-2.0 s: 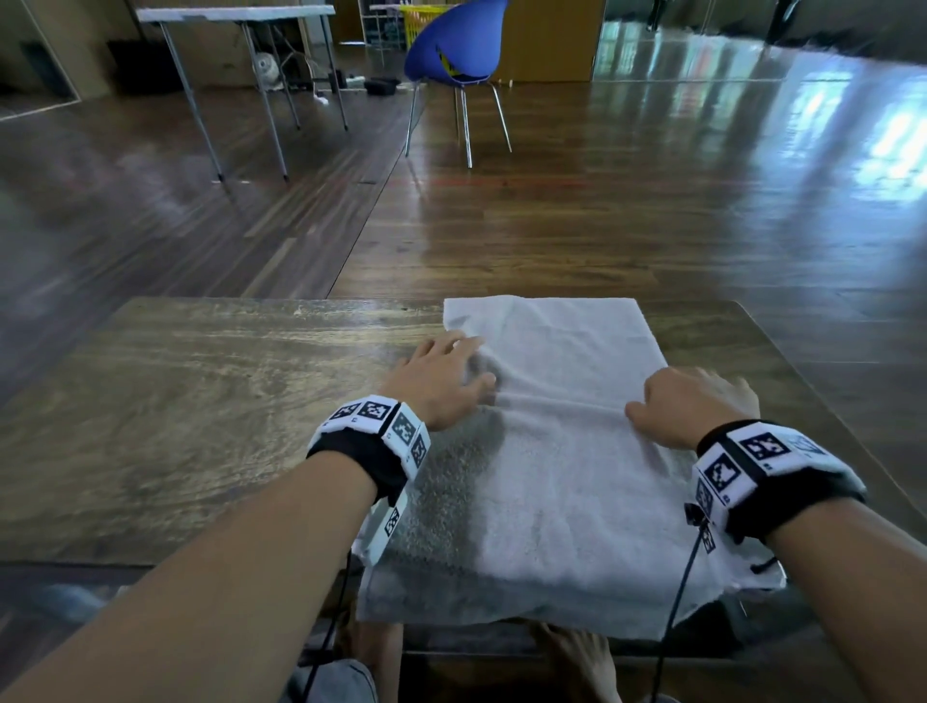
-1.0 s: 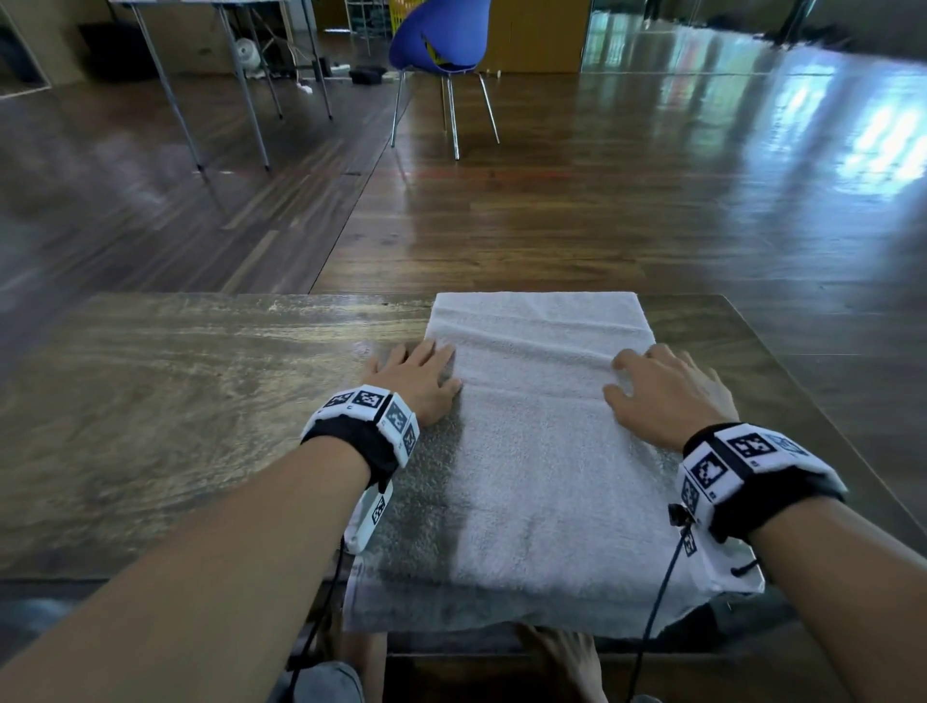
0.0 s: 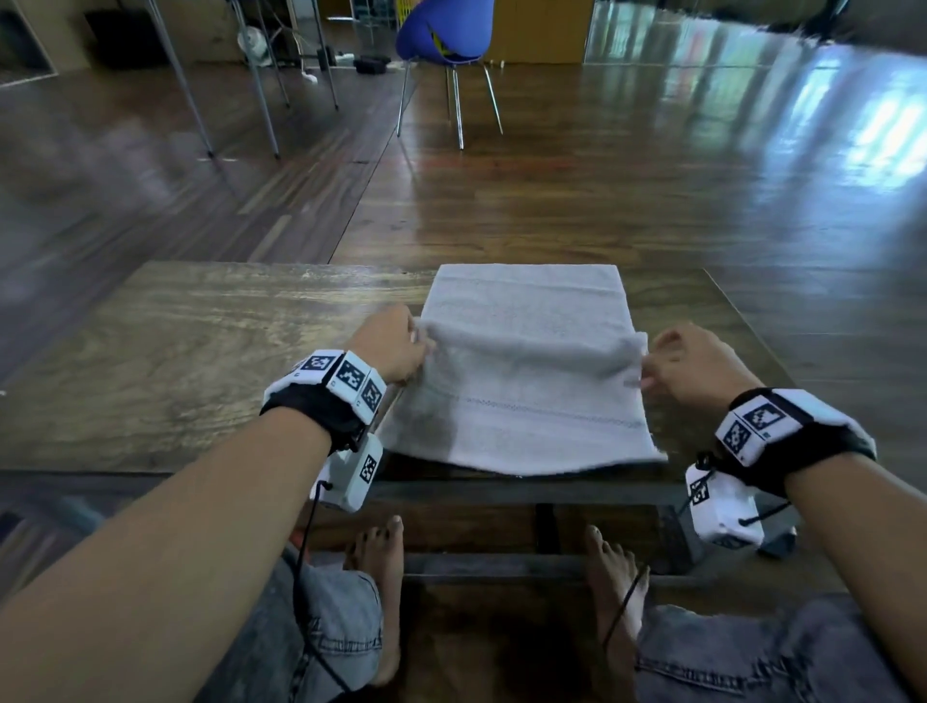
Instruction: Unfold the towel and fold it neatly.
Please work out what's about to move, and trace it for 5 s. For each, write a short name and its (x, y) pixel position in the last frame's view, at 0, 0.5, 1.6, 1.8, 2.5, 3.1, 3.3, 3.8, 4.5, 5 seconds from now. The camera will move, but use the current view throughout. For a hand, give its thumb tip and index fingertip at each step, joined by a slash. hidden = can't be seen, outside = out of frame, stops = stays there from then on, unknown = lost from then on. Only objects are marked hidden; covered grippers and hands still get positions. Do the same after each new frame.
white towel with checkered stripe: (529, 365) (530, 350) (536, 368) (536, 389) (521, 402) (523, 404) (520, 392) (529, 396) (525, 386) (522, 386)
left hand: (430, 341)/(414, 338) (459, 433)/(462, 406) (448, 385)/(437, 407) (429, 332)/(426, 346) (427, 338)/(410, 344) (430, 335)/(411, 331) (421, 308)/(407, 317) (447, 329)/(439, 332) (444, 319)/(422, 323) (428, 310)/(424, 311)
right hand: (642, 360)/(649, 358) (585, 461)/(570, 393) (643, 372)/(630, 385) (654, 313)/(647, 328) (616, 358)/(619, 372) (606, 349)/(611, 361) (611, 323)/(617, 337) (604, 345)/(614, 346) (618, 316)/(621, 315) (620, 317)/(613, 317)

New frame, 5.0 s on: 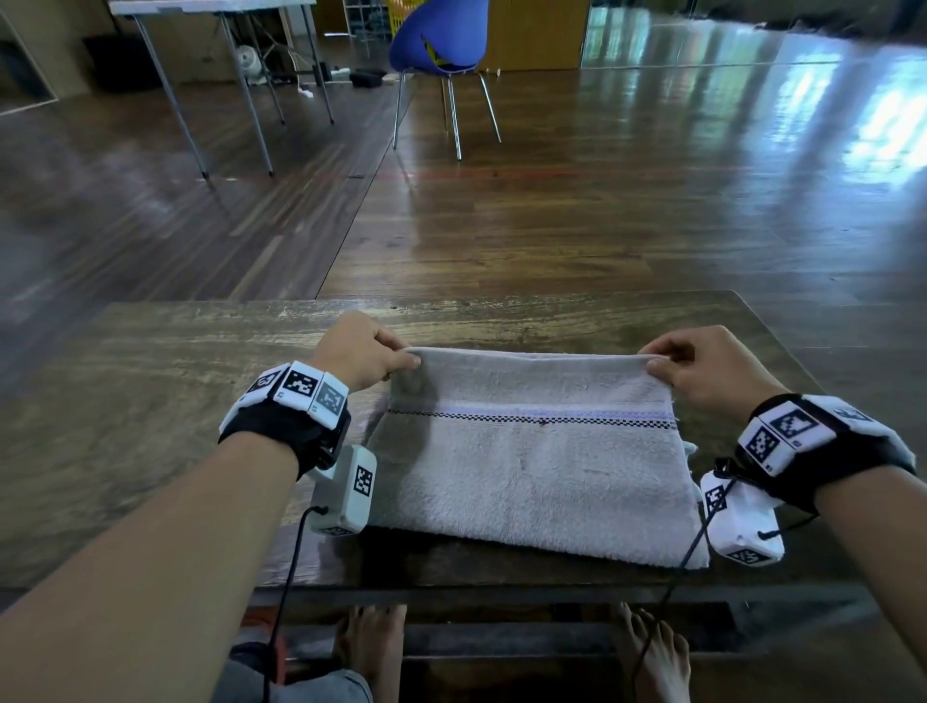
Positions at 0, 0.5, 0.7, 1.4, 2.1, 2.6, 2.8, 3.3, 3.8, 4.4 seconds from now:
white towel with checkered stripe: (532, 449) (526, 322) (528, 202) (531, 433) (524, 416) (532, 264) (511, 381) (508, 379) (511, 385) (512, 424)
left hand: (418, 362)/(412, 362) (378, 211)/(374, 199) (320, 139)/(310, 124) (391, 403)/(382, 408) (404, 375)/(404, 388) (375, 285)/(376, 273) (391, 416)/(391, 401) (383, 397)/(358, 401) (460, 416)/(448, 412) (508, 461)/(494, 387)
right hand: (646, 362)/(638, 363) (699, 197)/(697, 196) (790, 100)/(786, 98) (665, 398)/(661, 397) (624, 364)/(626, 370) (690, 276)/(692, 265) (641, 408)/(653, 392) (643, 386)/(660, 407) (585, 409)/(578, 412) (510, 473)/(514, 395)

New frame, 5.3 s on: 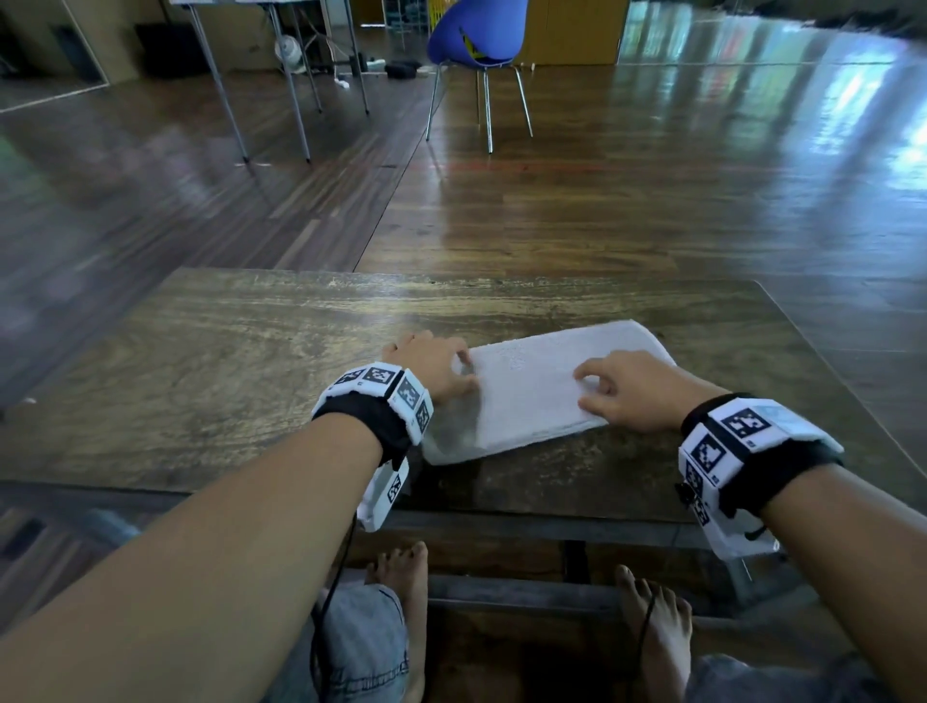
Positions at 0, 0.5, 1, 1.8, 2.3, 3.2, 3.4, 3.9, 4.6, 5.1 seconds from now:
white towel with checkered stripe: (536, 388) (561, 385) (576, 370) (552, 436) (529, 420) (523, 420) (541, 404) (543, 401) (537, 408) (536, 369)
left hand: (480, 380)/(465, 362) (453, 445)/(509, 410) (518, 383)/(507, 378) (502, 415)/(487, 421) (466, 377)/(455, 384) (465, 341)/(457, 337) (488, 345)/(480, 340) (548, 411)/(539, 356) (509, 388)/(476, 352) (528, 326)/(513, 344)
right hand: (577, 398)/(570, 375) (642, 410)/(612, 371) (607, 464)/(592, 366) (587, 395)/(589, 396) (545, 362)/(557, 371) (567, 378)/(577, 376) (596, 402)/(618, 422) (535, 395)/(539, 357) (556, 396)/(584, 359) (555, 344)/(591, 330)

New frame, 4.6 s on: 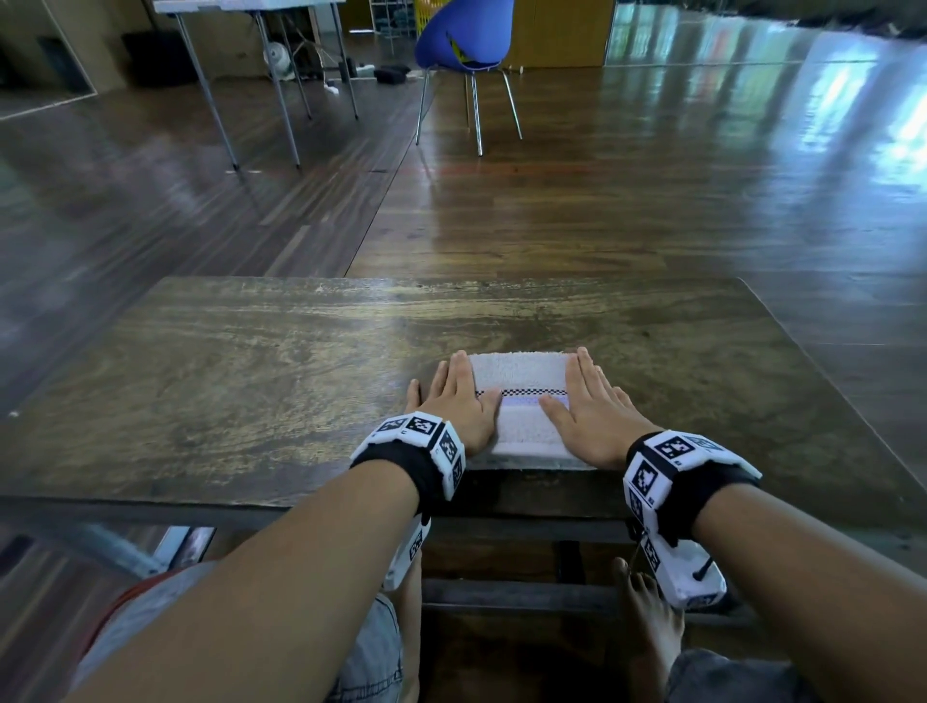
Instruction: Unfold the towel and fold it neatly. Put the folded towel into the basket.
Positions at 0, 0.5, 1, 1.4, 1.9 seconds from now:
white towel with checkered stripe: (524, 409) (520, 370) (134, 303) outside outside
left hand: (495, 390)/(463, 355) (511, 327)/(496, 346) outside/(34, 286) outside outside
right hand: (542, 397)/(570, 359) (540, 345)/(576, 330) (206, 227)/(223, 166) outside/(13, 561) outside

